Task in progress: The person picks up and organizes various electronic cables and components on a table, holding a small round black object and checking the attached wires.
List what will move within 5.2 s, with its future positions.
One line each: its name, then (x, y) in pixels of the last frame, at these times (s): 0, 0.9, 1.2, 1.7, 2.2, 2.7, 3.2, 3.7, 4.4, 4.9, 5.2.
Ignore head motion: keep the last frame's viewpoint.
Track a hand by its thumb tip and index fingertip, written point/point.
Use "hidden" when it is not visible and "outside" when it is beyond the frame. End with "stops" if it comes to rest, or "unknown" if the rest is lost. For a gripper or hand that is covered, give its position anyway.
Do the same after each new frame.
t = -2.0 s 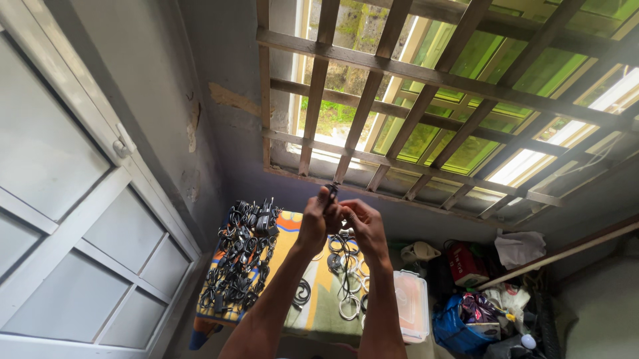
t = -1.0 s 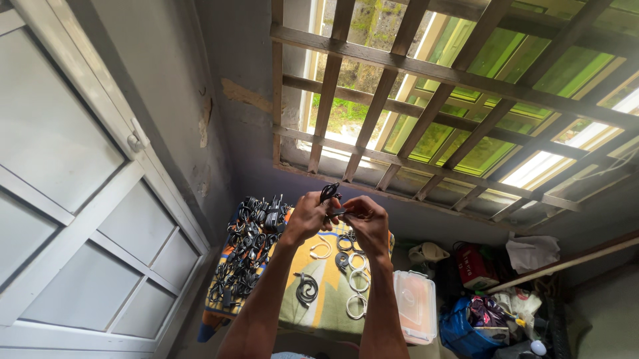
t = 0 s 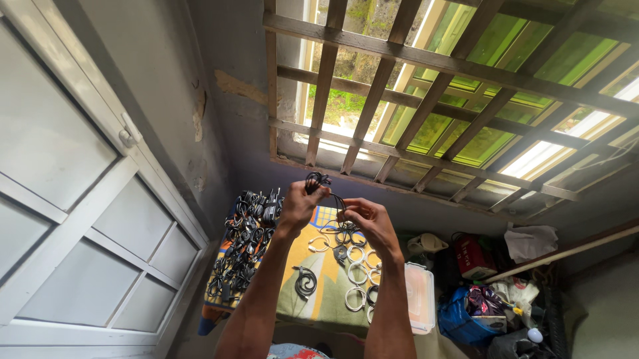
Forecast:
coiled black cable: (316, 183) (302, 180) (294, 175) (290, 177) (290, 182) (297, 180) (306, 184) (295, 182) (298, 184) (315, 192) (324, 198)
left hand: (329, 187)/(328, 196) (318, 177)/(316, 191) (309, 172)/(314, 180) (304, 171)/(308, 178) (305, 176)/(305, 190) (318, 183)/(317, 188) (321, 187)/(322, 190) (312, 185)/(315, 189) (314, 184)/(317, 193) (329, 196)/(325, 208) (336, 203)/(322, 212)
right hand: (344, 212)/(341, 202) (347, 225)/(344, 227) (345, 229)/(342, 221) (334, 232)/(333, 209) (337, 228)/(336, 226) (329, 237)/(333, 221) (356, 207)/(340, 209) (348, 229)/(346, 219) (350, 227)/(347, 205) (355, 208)/(351, 200) (355, 204)/(356, 195)

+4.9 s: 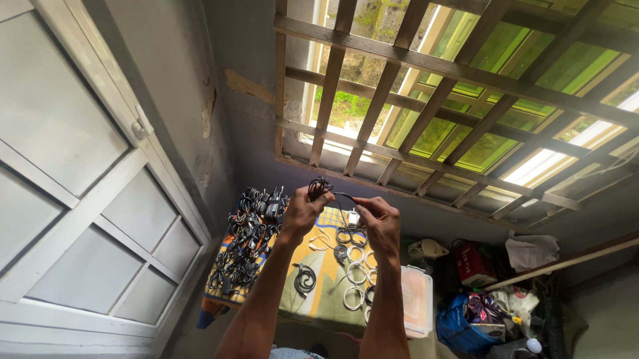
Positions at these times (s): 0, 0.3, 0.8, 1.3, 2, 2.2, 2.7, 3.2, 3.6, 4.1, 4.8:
coiled black cable: (318, 189) (327, 196) (325, 197) (318, 193) (308, 190) (303, 189) (292, 184) (283, 183) (286, 185) (299, 190) (356, 214)
left hand: (332, 193)/(328, 205) (339, 201)/(325, 209) (325, 189)/(335, 198) (320, 182)/(327, 200) (306, 177)/(314, 188) (298, 175)/(306, 184) (291, 171)/(299, 181) (281, 170)/(290, 180) (294, 174)/(297, 184) (307, 181)/(310, 192) (353, 208)/(362, 226)
right hand: (358, 206)/(353, 198) (358, 202)/(358, 194) (337, 203)/(335, 193) (333, 208)/(330, 202) (318, 230)/(320, 214) (318, 231)/(324, 221) (345, 235)/(341, 226) (356, 246)/(354, 241) (374, 238)/(353, 221) (383, 213)/(374, 215) (400, 194)/(386, 189)

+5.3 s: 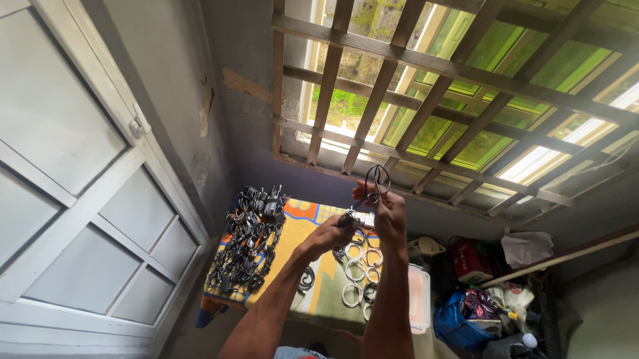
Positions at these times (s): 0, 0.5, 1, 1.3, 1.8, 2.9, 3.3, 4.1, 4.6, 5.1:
coiled black cable: (350, 215) (340, 209) (342, 210) (336, 212) (330, 218) (325, 205) (321, 200) (298, 186) (305, 183) (347, 206)
left hand: (357, 224)/(353, 234) (354, 219)/(351, 228) (352, 214)/(340, 233) (346, 213)/(335, 229) (337, 219)/(327, 218) (338, 200)/(347, 206) (329, 193)/(330, 199) (301, 171)/(309, 190) (310, 170)/(316, 190) (362, 214)/(359, 222)
right hand: (372, 190)/(361, 183) (351, 208)/(350, 202) (353, 199)/(366, 176) (399, 188)/(395, 184) (428, 195)/(427, 194) (342, 207)/(345, 208) (332, 211)/(332, 207) (363, 206)/(362, 204) (381, 196)/(379, 196) (370, 187)/(370, 186)

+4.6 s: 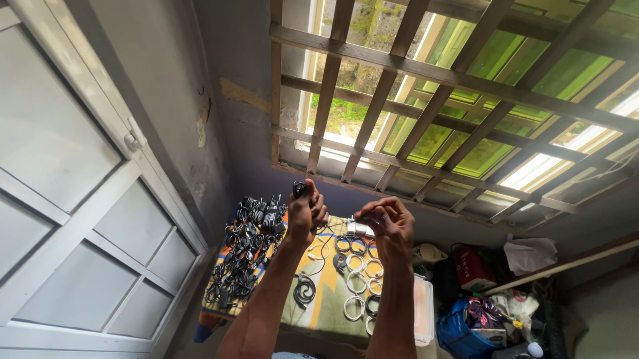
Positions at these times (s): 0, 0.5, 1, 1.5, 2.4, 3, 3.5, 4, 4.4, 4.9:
coiled black cable: (302, 194) (345, 218) (341, 220) (330, 217) (323, 206) (321, 208) (343, 213) (342, 217) (343, 204) (301, 180)
left hand: (308, 181)/(313, 201) (359, 226)/(357, 233) (357, 235)/(351, 235) (346, 231)/(337, 232) (330, 198)/(346, 202) (331, 198)/(335, 211) (358, 223)/(349, 233) (353, 225)/(359, 217) (342, 206)/(350, 208) (308, 184)/(312, 186)
right hand: (379, 208)/(377, 207) (368, 198)/(368, 197) (367, 197)/(367, 197) (368, 224)/(364, 213) (340, 209)/(339, 204) (352, 201)/(352, 192) (330, 221)/(339, 199) (348, 206)/(352, 203) (349, 200)/(354, 184) (327, 235)/(324, 228)

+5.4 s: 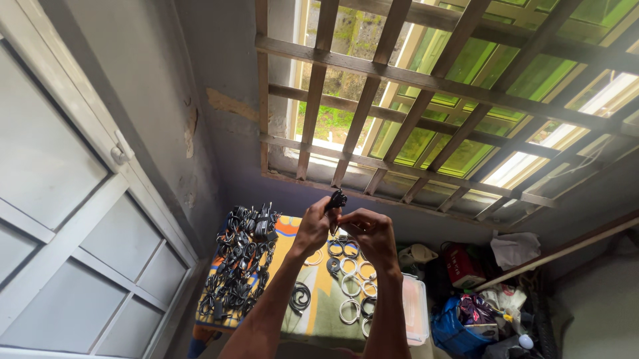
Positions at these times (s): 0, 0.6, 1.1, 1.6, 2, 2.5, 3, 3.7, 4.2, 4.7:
coiled black cable: (336, 201) (347, 209) (353, 216) (351, 212) (350, 210) (348, 211) (348, 213) (350, 213) (346, 205) (346, 205)
left hand: (337, 205)/(337, 216) (342, 210)/(346, 223) (347, 210)/(350, 228) (356, 222)/(351, 219) (343, 214)/(339, 227) (338, 215)/(342, 227) (342, 218)/(338, 231) (341, 213)/(335, 232) (339, 209)/(348, 216) (339, 207)/(347, 223)
right hand: (341, 225)/(339, 219) (350, 216)/(358, 202) (354, 221)/(347, 203) (362, 211)/(361, 203) (354, 214)/(353, 206) (348, 214)/(352, 196) (351, 210)/(354, 200) (365, 207)/(369, 204) (356, 206)/(357, 197) (356, 208)/(355, 203)

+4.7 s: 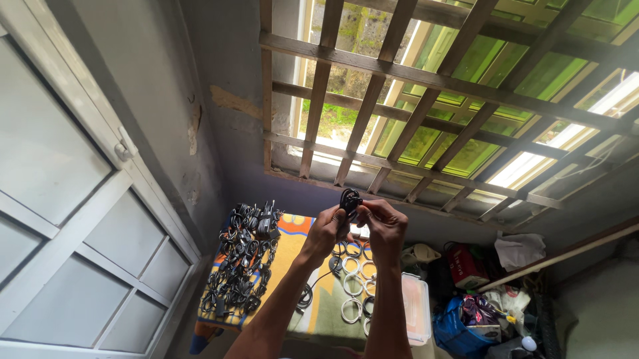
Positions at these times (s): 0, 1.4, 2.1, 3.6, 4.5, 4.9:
coiled black cable: (349, 203) (339, 195) (286, 178) (366, 243) (335, 198) (340, 201)
left hand: (343, 205)/(350, 222) (331, 203)/(337, 218) (291, 186)/(298, 191) (357, 237)/(353, 254) (328, 204)/(332, 200) (330, 204)/(330, 214)
right hand: (360, 207)/(358, 201) (353, 207)/(358, 189) (309, 240)/(310, 239) (368, 214)/(369, 207) (340, 224)/(339, 224) (347, 225)/(342, 225)

